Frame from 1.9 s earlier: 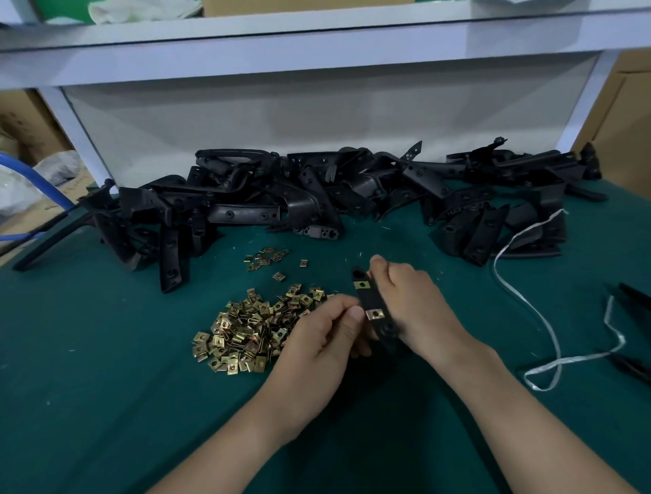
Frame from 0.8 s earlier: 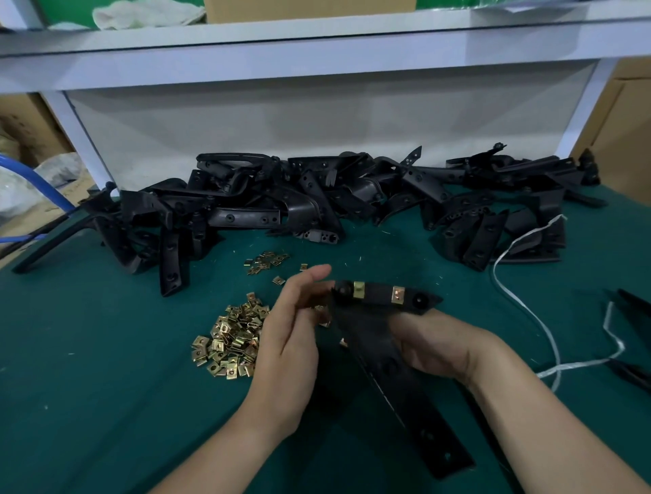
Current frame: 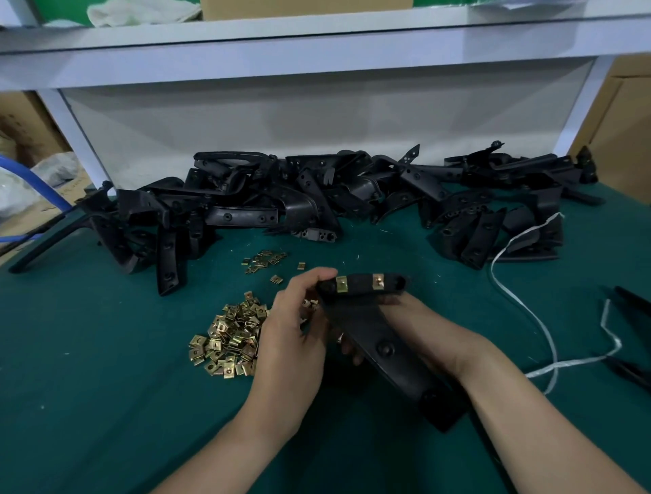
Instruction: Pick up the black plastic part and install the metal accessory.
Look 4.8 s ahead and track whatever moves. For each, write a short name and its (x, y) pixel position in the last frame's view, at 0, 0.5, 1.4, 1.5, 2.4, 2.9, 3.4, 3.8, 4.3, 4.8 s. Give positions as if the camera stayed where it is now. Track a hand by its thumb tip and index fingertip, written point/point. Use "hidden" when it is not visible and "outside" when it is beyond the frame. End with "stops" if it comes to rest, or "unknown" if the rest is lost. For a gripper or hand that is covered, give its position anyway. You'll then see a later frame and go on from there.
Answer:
black plastic bracket with two brass clips: (378, 338) (358, 327) (355, 330) (354, 332) (353, 333) (356, 330) (349, 241) stops
left hand: (321, 315)/(337, 274) (297, 306)/(318, 265) (302, 312)/(320, 275) (301, 314)/(322, 277) (302, 315)/(321, 281) (304, 310)/(318, 281) (332, 299)/(312, 248) (320, 294)/(319, 267) (327, 298)/(323, 269) (326, 298)/(320, 270)
right hand: (340, 313)/(332, 319) (345, 293)/(358, 251) (341, 294)/(344, 276) (339, 295)/(345, 277) (338, 298)/(345, 278) (339, 298)/(343, 278) (350, 271)/(355, 294) (336, 288)/(341, 261) (341, 291)/(344, 269) (339, 292)/(346, 270)

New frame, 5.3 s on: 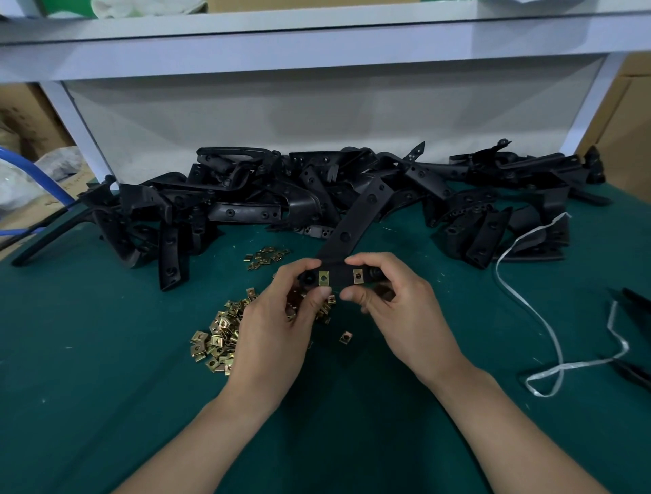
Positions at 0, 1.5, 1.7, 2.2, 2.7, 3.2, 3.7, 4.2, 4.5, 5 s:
black plastic bracket with two brass clips: (346, 237) (347, 239) (347, 239) (347, 240) (346, 243) (347, 241) (346, 239) (345, 239) (349, 246) (377, 299)
left hand: (326, 291)/(319, 262) (329, 293)/(324, 265) (329, 293)/(324, 265) (328, 293)/(323, 265) (328, 291)/(322, 265) (328, 292)/(322, 264) (329, 295)/(324, 270) (328, 295)/(323, 269) (330, 293)/(317, 259) (328, 328)/(330, 307)
right hand: (341, 288)/(347, 259) (345, 287)/(348, 264) (346, 289)/(347, 267) (345, 290)/(348, 267) (344, 287)/(348, 264) (343, 289)/(348, 268) (343, 291)/(349, 270) (343, 292)/(349, 272) (343, 289)/(348, 265) (368, 349)/(361, 328)

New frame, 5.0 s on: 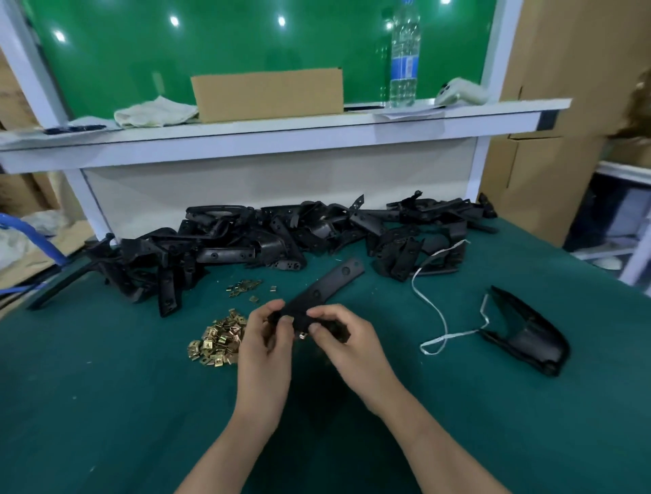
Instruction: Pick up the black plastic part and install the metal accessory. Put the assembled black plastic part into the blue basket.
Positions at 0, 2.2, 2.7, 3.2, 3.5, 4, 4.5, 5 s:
black plastic bracket: (167, 283) (167, 283) (167, 283) (167, 283) (167, 283) (171, 275) (159, 263) (154, 244)
right hand: (311, 326)/(305, 313) (345, 359)/(352, 315) (261, 311)/(270, 292) (255, 313)/(250, 299) (263, 292)/(259, 282) (282, 283)/(276, 275) (284, 284)/(279, 275) (287, 288)/(281, 275)

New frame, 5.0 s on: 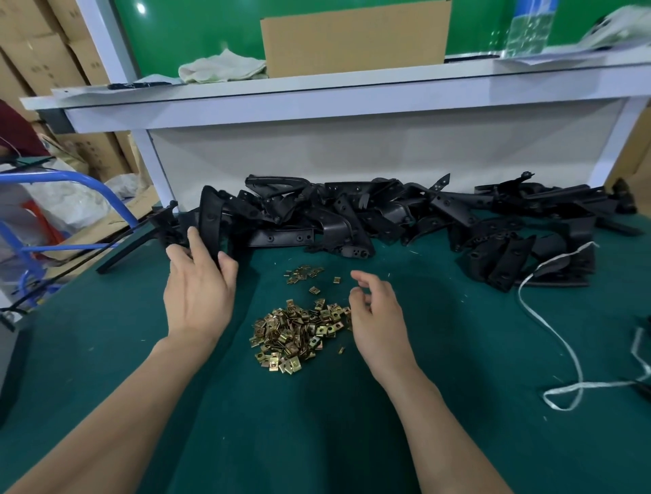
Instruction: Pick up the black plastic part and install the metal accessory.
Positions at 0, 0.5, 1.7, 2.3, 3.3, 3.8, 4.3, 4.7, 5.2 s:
black plastic bracket: (212, 219) (363, 218) (407, 297) (405, 302) (402, 332) stops
small brass clip: hidden hidden hidden hidden (350, 307) (356, 309) (358, 309) (361, 308) (364, 312)
left hand: (219, 255)/(189, 231) (336, 281)/(325, 240) (367, 336)/(354, 325) (369, 335)/(360, 335) (338, 299)/(359, 303) (344, 298)/(362, 304) (348, 300)/(366, 305) (353, 302)/(366, 302) (357, 309)/(364, 300)
right hand: (357, 286)/(350, 269) (386, 247)/(386, 235) (431, 280)/(399, 257) (425, 285)/(397, 267) (412, 306)/(400, 297) (411, 304)/(399, 300) stops

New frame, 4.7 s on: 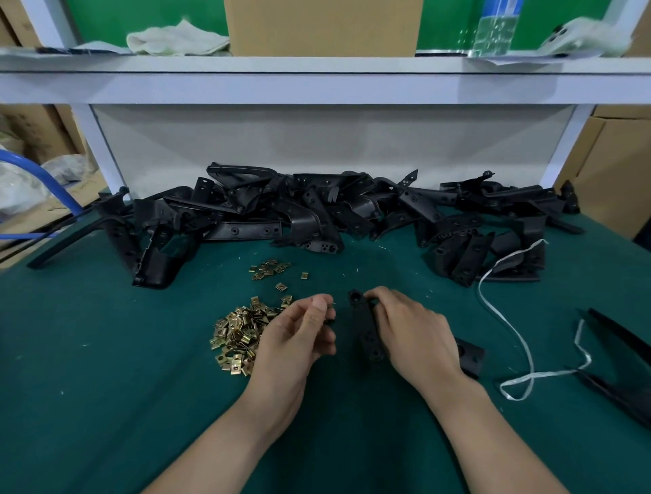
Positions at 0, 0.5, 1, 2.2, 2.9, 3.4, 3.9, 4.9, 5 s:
black plastic bracket: (369, 327) (367, 331) (363, 333) (362, 333) (372, 319) (436, 292) (437, 301) (374, 322) (368, 328)
right hand: (379, 302)/(368, 297) (377, 303)/(364, 298) (371, 305)/(357, 299) (371, 304)/(356, 301) (377, 313)/(361, 290) (397, 257)/(365, 258) (393, 263)/(368, 251) (379, 272)/(391, 309) (376, 277)/(387, 311)

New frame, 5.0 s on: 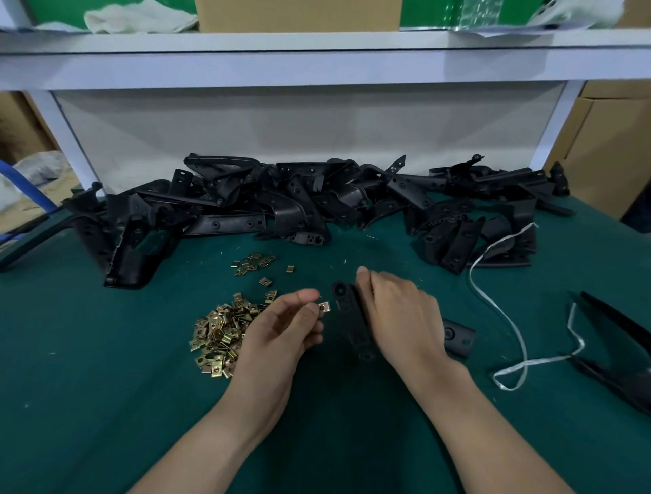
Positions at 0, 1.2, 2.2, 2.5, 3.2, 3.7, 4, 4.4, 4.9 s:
black plastic bracket: (356, 322) (354, 326) (353, 329) (352, 330) (352, 333) (351, 332) (347, 328) (343, 328) (340, 329)
small brass clip: (323, 307) (331, 313) (331, 313) (331, 314) (332, 317) (330, 317) (324, 311) stops
left hand: (312, 306)/(319, 295) (323, 312)/(324, 296) (323, 312)/(321, 298) (324, 312)/(321, 299) (325, 314)/(323, 303) (328, 315)/(316, 309) (322, 309)/(305, 315) stops
right hand: (363, 268)/(375, 303) (359, 271)/(371, 304) (355, 280)/(367, 307) (355, 285)/(364, 297) (353, 289)/(362, 297) (352, 283)/(363, 303) (351, 276)/(362, 305) (352, 274)/(361, 303) (350, 275)/(360, 310)

